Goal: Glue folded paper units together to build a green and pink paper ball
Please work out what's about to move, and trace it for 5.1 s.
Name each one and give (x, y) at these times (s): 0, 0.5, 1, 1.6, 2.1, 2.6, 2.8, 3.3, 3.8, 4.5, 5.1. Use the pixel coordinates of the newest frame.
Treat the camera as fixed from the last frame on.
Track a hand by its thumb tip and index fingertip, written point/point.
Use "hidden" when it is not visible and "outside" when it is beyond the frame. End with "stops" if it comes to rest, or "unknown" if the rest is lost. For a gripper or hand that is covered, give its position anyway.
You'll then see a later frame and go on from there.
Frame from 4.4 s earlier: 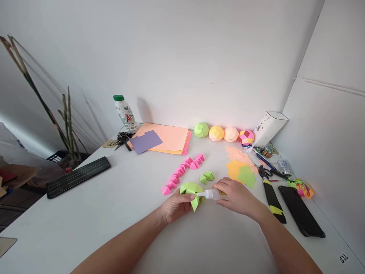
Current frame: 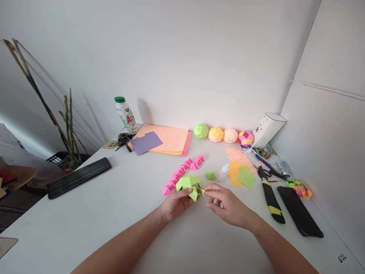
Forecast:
small clear glue bottle: (223, 173) (223, 173) (223, 173) (223, 173) (223, 173) (223, 173) (223, 173) (225, 198) (220, 204) stops
left hand: (193, 188)/(197, 182) (193, 188)/(197, 181) (195, 192)/(200, 187) stops
right hand: (208, 203)/(201, 200) (207, 207)/(201, 205) (206, 209)/(205, 212) (208, 213)/(208, 215) unknown

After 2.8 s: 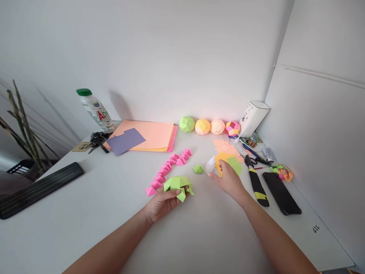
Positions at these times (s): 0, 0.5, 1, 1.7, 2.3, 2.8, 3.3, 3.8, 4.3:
small clear glue bottle: (210, 166) (212, 191) (208, 197) (208, 196) (208, 195) (208, 193) (208, 194) (220, 170) (217, 171)
right hand: (211, 174)/(215, 166) (211, 195)/(206, 184) (210, 201)/(202, 192) (211, 199)/(203, 190) (212, 197)/(204, 190) (213, 196)/(205, 189) (213, 196)/(205, 189) (214, 173)/(220, 168) (219, 184)/(216, 183)

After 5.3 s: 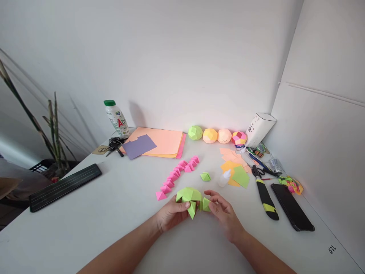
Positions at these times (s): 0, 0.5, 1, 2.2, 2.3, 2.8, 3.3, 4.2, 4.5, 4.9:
right hand: (210, 202)/(210, 208) (210, 207)/(209, 211) (207, 211)/(204, 214) (204, 208)/(206, 210) (203, 207)/(207, 209) (205, 204)/(212, 204) (204, 206)/(210, 206) (203, 205)/(209, 206) (203, 205)/(208, 204) (203, 205)/(207, 203)

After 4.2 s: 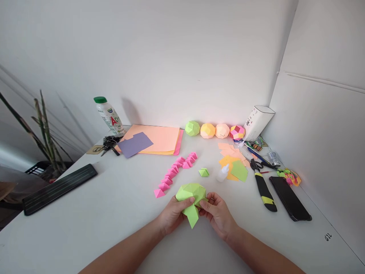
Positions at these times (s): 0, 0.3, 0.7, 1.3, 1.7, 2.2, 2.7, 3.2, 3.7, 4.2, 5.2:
partly built green paper ball: (191, 196) (191, 197) (191, 197) (190, 197) (192, 197) (201, 196) (200, 208) (198, 200) (201, 217) (199, 219) (198, 223)
left hand: (195, 197)/(199, 192) (195, 196)/(200, 196) (196, 197)/(199, 193) (196, 197)/(200, 193) (196, 199)/(200, 193) (193, 196)/(200, 187) (196, 205)/(200, 192) (189, 197)/(196, 185) (198, 210)/(202, 203) (199, 218)/(194, 205) (198, 221)/(195, 207)
right hand: (201, 201)/(208, 201) (202, 200)/(207, 199) (202, 200)/(206, 198) (200, 200)/(206, 200) (202, 200)/(208, 197) (208, 196)/(211, 188) (208, 210)/(203, 191) (207, 206)/(203, 202) (205, 219)/(202, 217) (206, 215)/(203, 214) (208, 217)/(209, 222)

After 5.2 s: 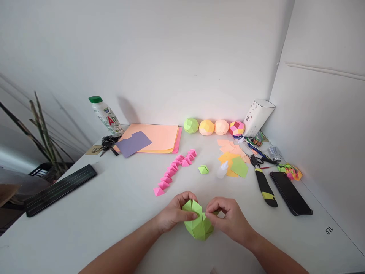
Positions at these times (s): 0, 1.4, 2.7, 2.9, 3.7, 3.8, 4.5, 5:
partly built green paper ball: (198, 220) (198, 225) (193, 229) (192, 230) (192, 231) (192, 231) (199, 197) (201, 201)
left hand: (198, 218)/(195, 204) (198, 211)/(199, 209) (199, 209)/(194, 212) (199, 209)/(194, 212) (200, 211)/(194, 214) (200, 210)/(193, 214) (198, 202)/(202, 187) (202, 209)/(202, 190)
right hand: (208, 214)/(209, 219) (204, 212)/(204, 209) (199, 218)/(205, 218) (199, 219)/(204, 218) (198, 220)/(204, 220) (197, 220)/(203, 220) (208, 196)/(208, 203) (204, 212)/(197, 206)

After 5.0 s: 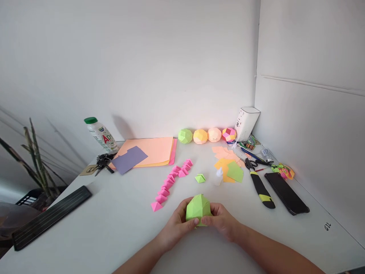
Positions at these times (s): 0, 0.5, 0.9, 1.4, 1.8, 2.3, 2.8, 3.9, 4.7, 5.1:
partly built green paper ball: (198, 210) (198, 212) (200, 215) (201, 227) (200, 233) (203, 233) (199, 229) (196, 232) stops
small clear glue bottle: (218, 177) (218, 177) (218, 177) (218, 177) (218, 177) (218, 177) (218, 177) (213, 205) stops
left hand: (199, 218)/(199, 199) (200, 221)/(199, 202) (194, 214)/(197, 206) (192, 213)/(195, 225) (197, 224)/(191, 227) (198, 218)/(197, 225) (194, 211)/(194, 216) (194, 209)/(194, 215) (192, 208)/(192, 213) (192, 208)/(191, 213)
right hand: (202, 221)/(195, 216) (203, 219)/(196, 215) (205, 213)/(202, 218) (204, 225)/(205, 224) (204, 217)/(204, 216) (202, 214)/(203, 213) (224, 181)/(226, 185) (221, 207)/(207, 201) (213, 211)/(205, 201) (215, 208)/(204, 203)

